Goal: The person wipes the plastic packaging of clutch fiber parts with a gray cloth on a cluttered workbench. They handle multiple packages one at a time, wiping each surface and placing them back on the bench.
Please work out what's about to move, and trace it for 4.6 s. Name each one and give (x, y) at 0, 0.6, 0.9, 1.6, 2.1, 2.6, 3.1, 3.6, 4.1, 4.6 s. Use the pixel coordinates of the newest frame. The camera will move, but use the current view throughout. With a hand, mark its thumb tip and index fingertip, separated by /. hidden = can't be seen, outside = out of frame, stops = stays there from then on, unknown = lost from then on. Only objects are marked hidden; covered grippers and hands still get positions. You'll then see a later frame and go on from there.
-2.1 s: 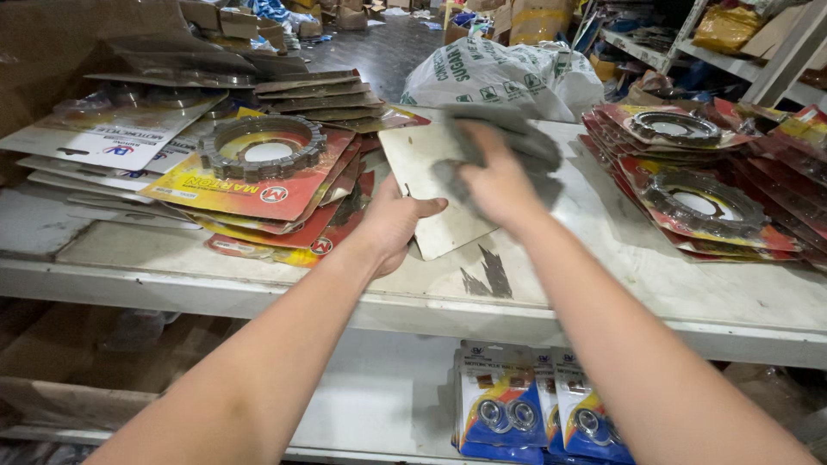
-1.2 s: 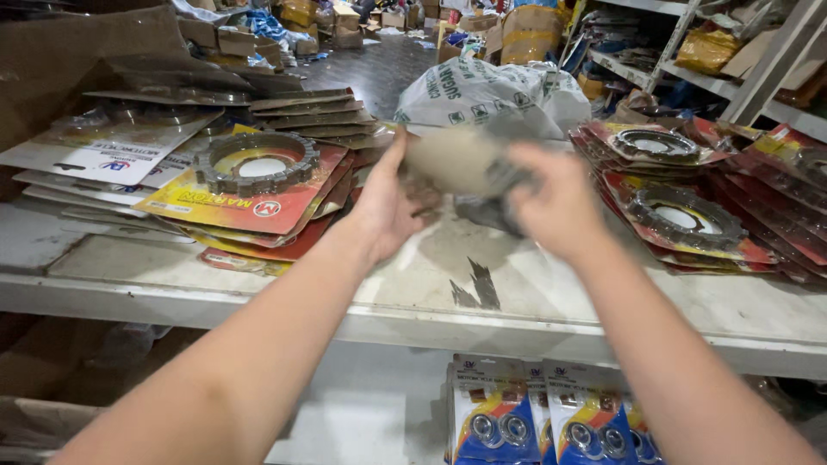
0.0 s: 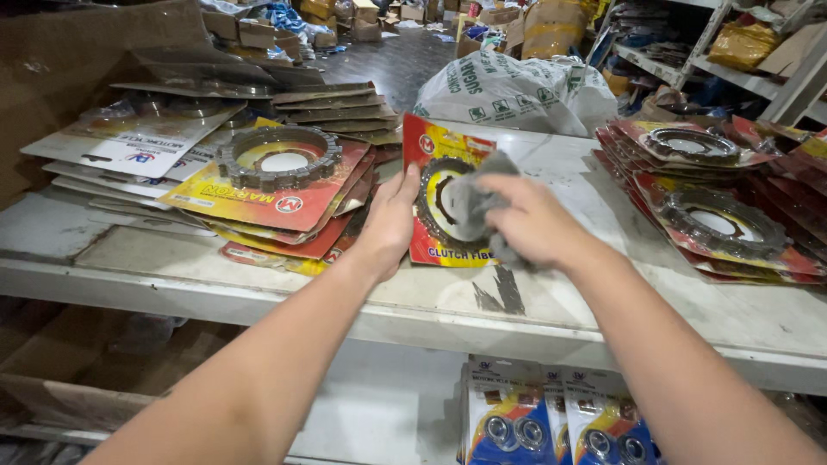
gray cloth: (478, 200) (526, 179) (463, 153) (471, 173) (456, 166) (482, 151) (534, 132) (434, 146) (485, 210) (456, 218)
red-yellow clutch fiber package marked 150: (452, 196) (460, 199) (442, 208) (495, 231) (500, 211) (484, 215) (508, 204) (468, 216) (450, 204) (445, 204)
left hand: (412, 165)/(438, 166) (418, 169)/(442, 174) (418, 177)/(432, 165) (456, 211)/(463, 197) (435, 193)/(438, 180) (444, 200)/(453, 186) (452, 202)/(468, 196) (453, 208)/(457, 196) (412, 169)/(434, 189) (410, 168)/(434, 179)
right hand: (494, 215)/(478, 180) (498, 160)/(489, 134) (432, 192)/(409, 163) (464, 193)/(434, 168) (468, 207)/(440, 185) (485, 178)/(455, 151) (566, 143)/(567, 119) (497, 177)/(484, 154) (510, 224)/(488, 202) (470, 221)/(454, 197)

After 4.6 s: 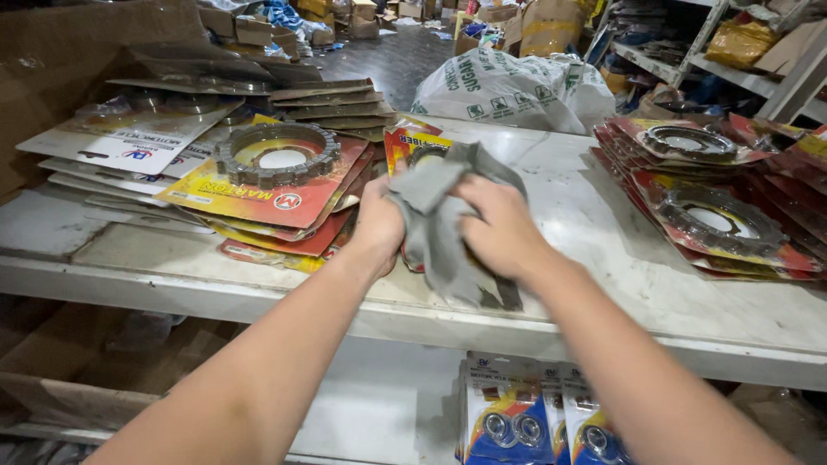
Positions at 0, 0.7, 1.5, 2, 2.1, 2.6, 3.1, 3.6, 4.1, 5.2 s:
gray cloth: (450, 213) (489, 196) (459, 182) (450, 158) (441, 180) (443, 194) (448, 194) (449, 193) (457, 196) (468, 210)
right hand: (464, 216)/(448, 192) (497, 210)/(473, 192) (467, 198)/(436, 153) (458, 179)/(442, 131) (450, 185)/(431, 152) (453, 192)/(432, 168) (456, 186)/(437, 172) (453, 180)/(430, 161) (467, 179)/(443, 143) (466, 172)/(442, 147)

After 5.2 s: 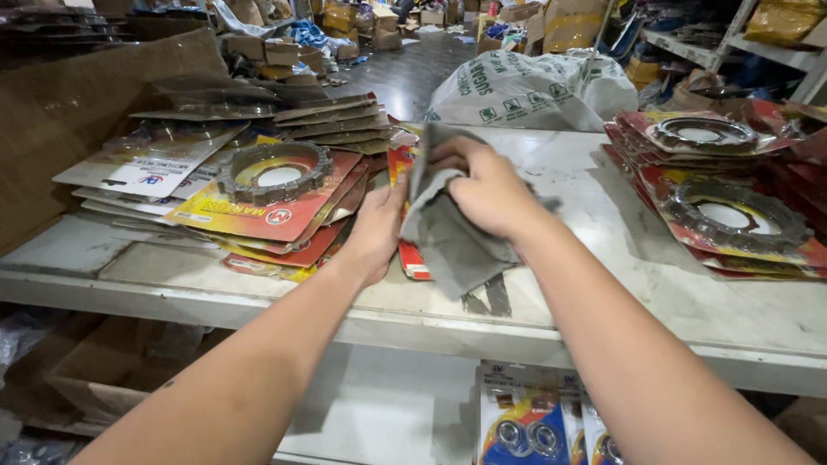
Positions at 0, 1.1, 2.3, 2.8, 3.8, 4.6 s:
gray cloth: (459, 220) (419, 215) (389, 189) (393, 186) (402, 210) (433, 200)
red-yellow clutch fiber package marked 150: (442, 213) (431, 218) (455, 215) (440, 207) hidden (509, 124)
left hand: (402, 178)/(427, 199) (391, 186)/(413, 191) (429, 197)/(431, 179) (397, 188)/(411, 182) (388, 173)/(396, 159) (489, 138)/(491, 126)
right hand: (455, 182)/(432, 160) (438, 188)/(418, 153) (452, 181)/(417, 147) (449, 218)/(434, 185) (447, 193)/(430, 156) (576, 123)/(585, 95)

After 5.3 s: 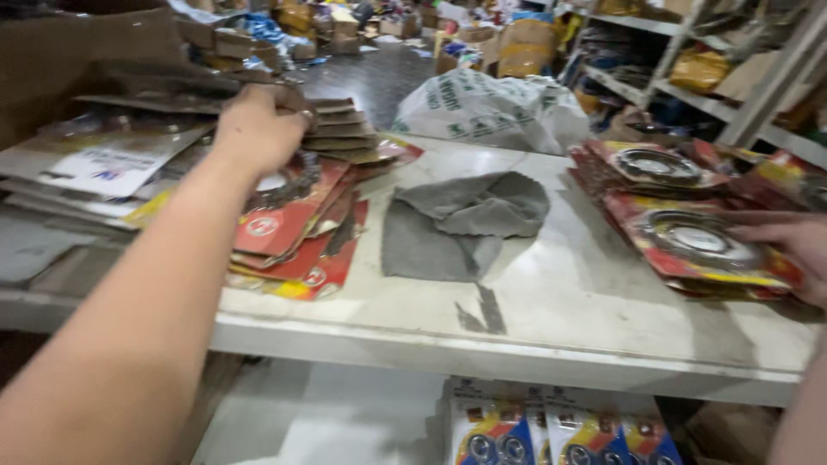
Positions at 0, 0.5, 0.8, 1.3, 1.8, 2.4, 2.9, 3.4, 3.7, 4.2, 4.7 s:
gray cloth: (459, 222) (459, 222) (459, 222) (459, 222) (459, 222) (532, 170) (434, 149) (441, 144) (410, 157) (401, 164) (417, 157)
red-yellow clutch fiber package: (310, 106) (311, 102) (307, 95) (398, 138) (458, 171) (425, 208) (437, 223) stops
left hand: (307, 122)/(310, 119) (322, 111)/(320, 79) (324, 108)/(322, 91) (423, 157)/(414, 128) (417, 149)/(380, 128) (378, 168)/(399, 167) (395, 182)/(407, 179) (400, 184)/(412, 185) (398, 184)/(410, 186) (393, 186)/(404, 188) (391, 182)/(402, 182)
right hand: (725, 227)/(710, 211) (749, 215)/(759, 197) (617, 156)/(621, 139) (446, 128)/(433, 131) (513, 175)/(496, 150) (554, 152)/(575, 128) (464, 167)/(444, 147) (461, 173)/(448, 150) (442, 177)/(434, 162) (443, 166)/(442, 149) (448, 173)/(451, 157)

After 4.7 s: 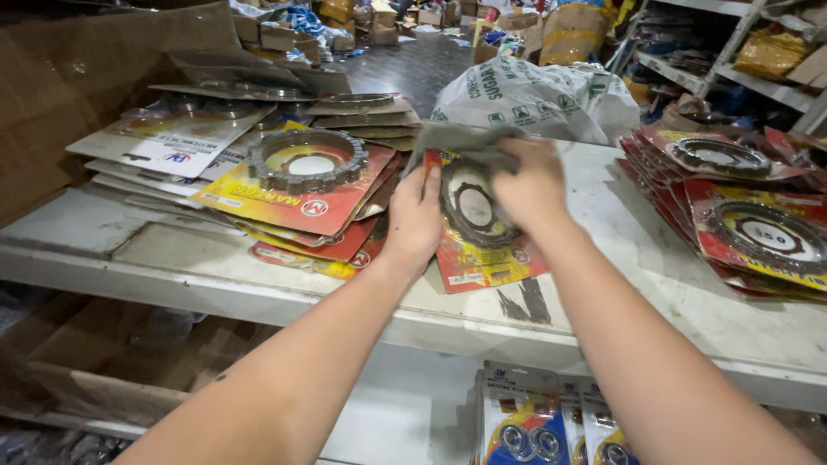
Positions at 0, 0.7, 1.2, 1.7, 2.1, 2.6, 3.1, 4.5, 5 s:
gray cloth: (468, 145) (623, 114) (496, 169) (497, 197) (482, 220) (490, 205) (511, 186) (528, 143) (543, 150)
red-yellow clutch fiber package: (481, 217) (477, 217) (474, 213) (475, 213) (462, 211) (473, 209) (473, 207) (515, 206) (525, 215)
left hand: (435, 171)/(445, 171) (428, 166)/(439, 154) (428, 165)/(434, 158) (435, 164)/(440, 151) (424, 162)/(438, 155) (434, 162)/(447, 146) (429, 164)/(439, 154) (445, 157)/(485, 171) (476, 211)/(486, 184)
right hand: (491, 163)/(494, 147) (659, 76)/(652, 67) (491, 158)/(503, 136) (502, 195)/(490, 164) (488, 217)/(466, 193) (479, 210)/(465, 171) (508, 198)/(485, 170) (537, 163)/(537, 127) (544, 164)/(539, 138)

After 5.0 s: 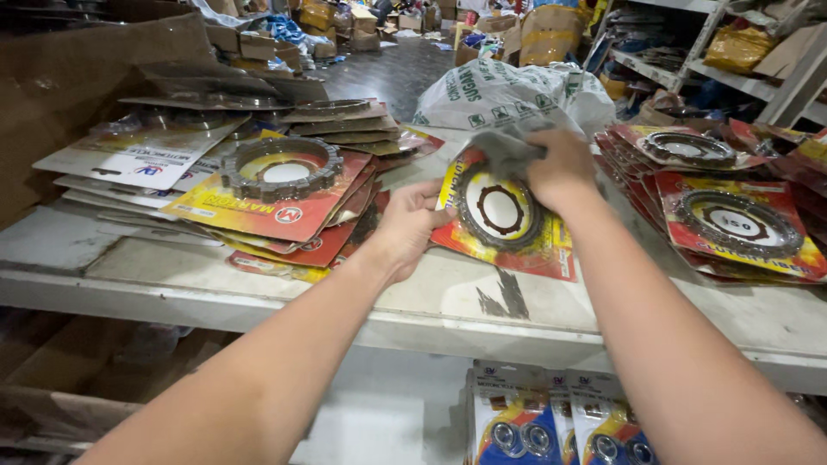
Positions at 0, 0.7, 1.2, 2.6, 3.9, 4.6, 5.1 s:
gray cloth: (514, 149) (473, 155) (435, 161) (469, 157) (466, 162) (467, 133) (481, 151)
red-yellow clutch fiber package: (504, 213) (496, 215) (466, 214) (451, 201) (444, 197) (461, 202) (458, 200)
left hand: (455, 211)/(464, 184) (442, 198)/(449, 191) (408, 178)/(425, 170) (398, 152)/(416, 151) (396, 157)/(412, 161) (404, 161)/(417, 168) (403, 164)/(412, 163)
right hand: (520, 162)/(515, 137) (514, 158)/(493, 134) (474, 185)/(436, 161) (454, 187)/(458, 156) (471, 207)/(479, 184) (477, 160)/(478, 117) (486, 182)/(490, 154)

